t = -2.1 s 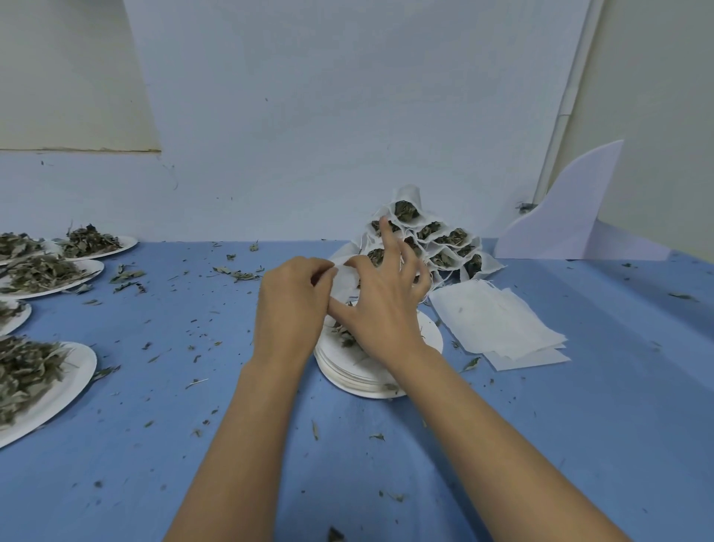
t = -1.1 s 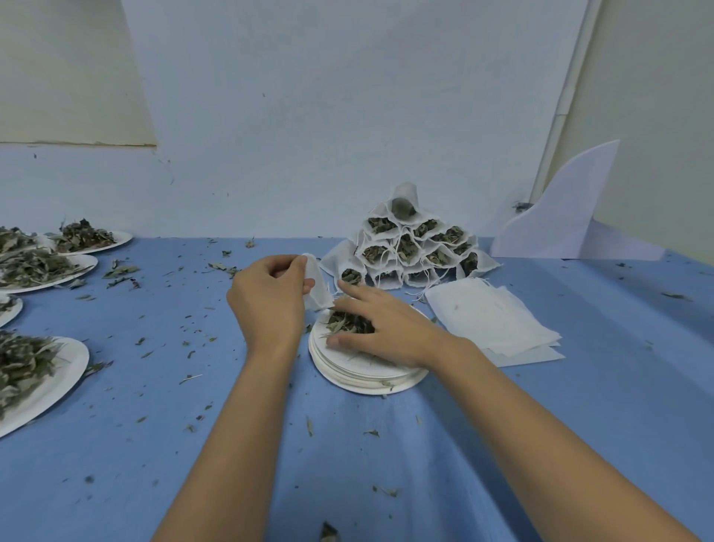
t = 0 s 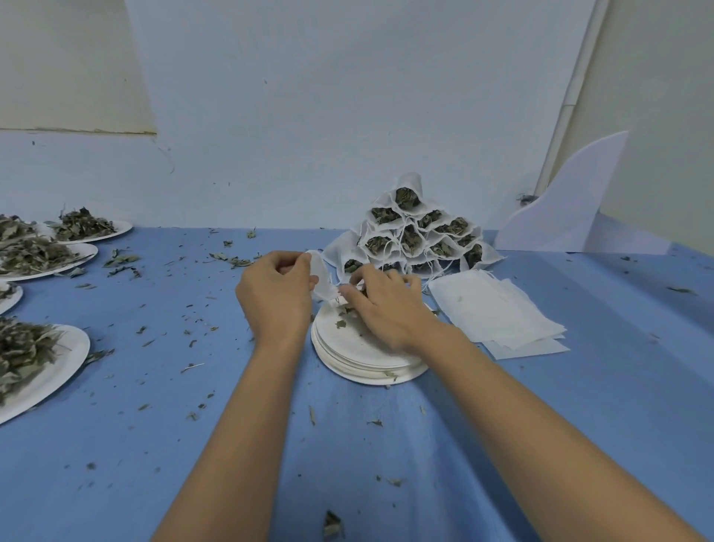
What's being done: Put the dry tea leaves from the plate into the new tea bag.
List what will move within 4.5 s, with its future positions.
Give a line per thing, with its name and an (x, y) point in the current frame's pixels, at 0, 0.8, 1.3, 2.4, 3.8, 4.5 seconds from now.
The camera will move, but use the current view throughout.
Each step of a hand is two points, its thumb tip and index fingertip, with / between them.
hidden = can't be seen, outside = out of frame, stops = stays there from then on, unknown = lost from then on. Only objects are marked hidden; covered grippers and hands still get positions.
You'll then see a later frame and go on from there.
white drawstring tea bag: (320, 277) (314, 275) (328, 270) (309, 279) (344, 279) (363, 277)
bunch of dry tea leaves: (348, 310) (360, 322) (380, 299) (377, 297) (381, 311) (381, 299)
left hand: (297, 253)/(307, 256) (289, 253)/(297, 258) (310, 265)/(310, 266) (364, 267)/(359, 271) (374, 294)/(359, 279) (364, 268)/(365, 261)
right hand: (344, 283)/(352, 286) (369, 314)/(351, 306) (384, 291)/(372, 276) (384, 279)/(375, 268) (387, 280)/(372, 268) (397, 272)/(389, 267)

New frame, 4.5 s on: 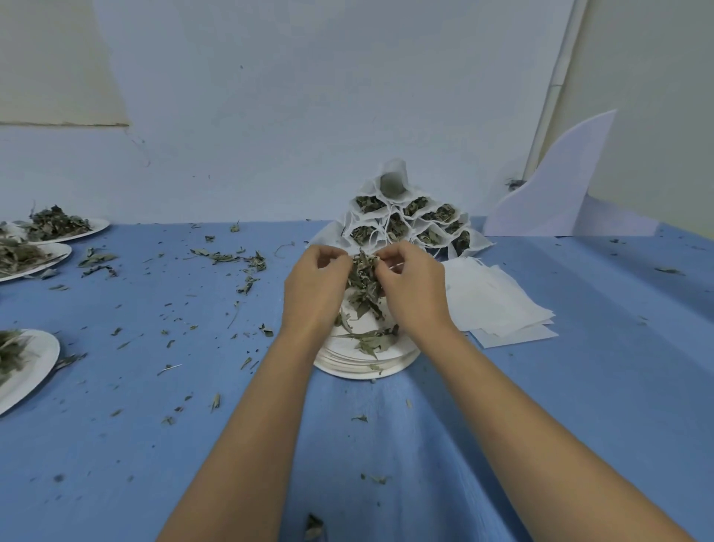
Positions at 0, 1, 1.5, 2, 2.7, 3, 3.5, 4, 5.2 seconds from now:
white drawstring tea bag: (346, 268) (335, 265) (352, 264) (337, 258) (363, 264) (354, 265) (317, 270) (347, 264) (312, 274)
bunch of dry tea leaves: (364, 291) (358, 304) (366, 314) (360, 328) stops
left hand: (346, 259)/(347, 252) (343, 266)/(328, 261) (367, 275)/(350, 273) (314, 280)/(310, 272) (370, 277)/(348, 263) (364, 270)/(339, 259) (297, 275)/(297, 273) (335, 264)/(331, 254) (311, 258)/(292, 273)
right hand: (381, 262)/(372, 257) (358, 275)/(351, 269) (370, 273)/(369, 264) (335, 289)/(331, 282) (382, 268)/(382, 261) (377, 269)/(376, 264) (335, 278)/(336, 269) (362, 258)/(362, 266) (344, 333)/(346, 244)

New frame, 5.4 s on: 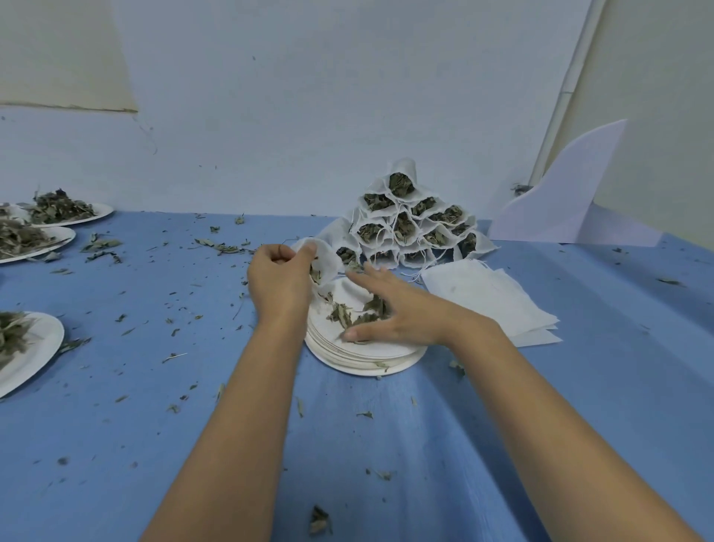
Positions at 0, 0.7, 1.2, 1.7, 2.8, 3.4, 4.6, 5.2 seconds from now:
white drawstring tea bag: (319, 263) (283, 256) (288, 259) (308, 261) (340, 262) (348, 253) (340, 252) (344, 269)
bunch of dry tea leaves: (359, 314) (326, 288) (350, 298) (373, 308) (388, 261) (410, 279) (365, 259) (347, 271)
left hand: (310, 241)/(294, 255) (263, 247)/(253, 253) (268, 249)/(258, 255) (289, 251)/(279, 257) (321, 243)/(318, 248) (401, 277)/(395, 278) (361, 259)/(344, 266) (324, 265)/(316, 270)
right hand: (342, 337)/(344, 269) (306, 289)/(306, 264) (351, 293)/(344, 294) (363, 287)/(396, 286) (383, 263)/(382, 262) (401, 279)/(405, 274) (374, 250)/(354, 246) (355, 264)/(354, 263)

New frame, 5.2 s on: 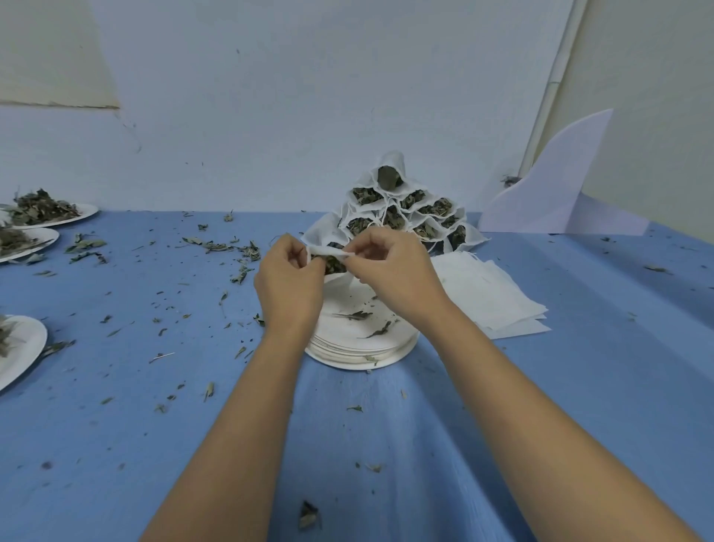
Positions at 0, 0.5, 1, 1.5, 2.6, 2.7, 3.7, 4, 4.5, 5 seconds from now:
white drawstring tea bag: (331, 264) (327, 261) (320, 244) (319, 247) (330, 249) (337, 247) (321, 252) (338, 243) (327, 252) (343, 257)
bunch of dry tea leaves: (332, 265) (328, 264) (316, 244) (319, 247) (330, 249) (338, 250) (338, 246) (338, 244) (342, 255) (346, 265)
left hand: (312, 260)/(303, 265) (316, 248)/(295, 267) (299, 239)/(285, 249) (299, 241)/(291, 250) (308, 233)/(293, 243) (320, 238)/(309, 242) (330, 252)/(332, 250) (314, 247)/(316, 238) (314, 260)/(308, 267) (326, 251)/(314, 245)
right hand: (342, 258)/(341, 258) (349, 270)/(347, 254) (374, 324)/(359, 320) (338, 303)/(331, 278) (359, 244)/(349, 242) (363, 246)/(355, 248) (366, 261)/(342, 257) (348, 246)/(354, 226) (337, 261)/(330, 268) (372, 255)/(368, 245)

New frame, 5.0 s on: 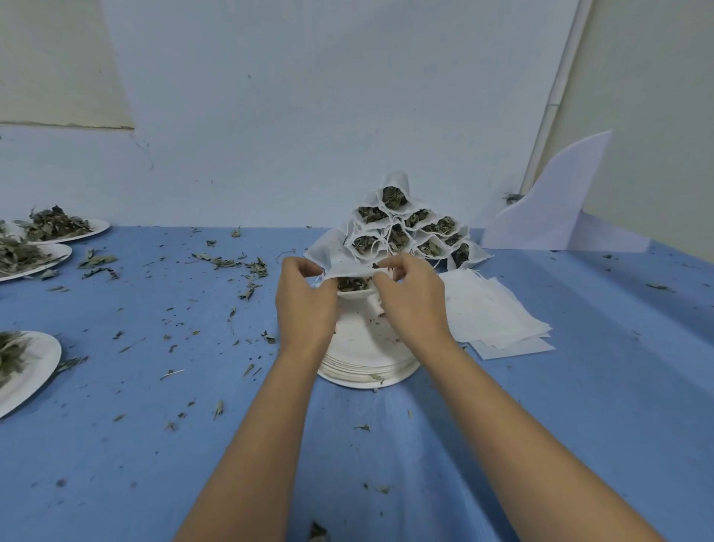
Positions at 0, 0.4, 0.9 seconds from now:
white drawstring tea bag: (350, 276) (369, 258) (504, 232)
bunch of dry tea leaves: (353, 284) (369, 267) (503, 243)
left hand: (333, 270)/(322, 265) (355, 262)/(367, 239) (474, 228)/(480, 216)
right hand: (379, 274)/(375, 264) (391, 272)/(378, 241) (518, 257)/(505, 235)

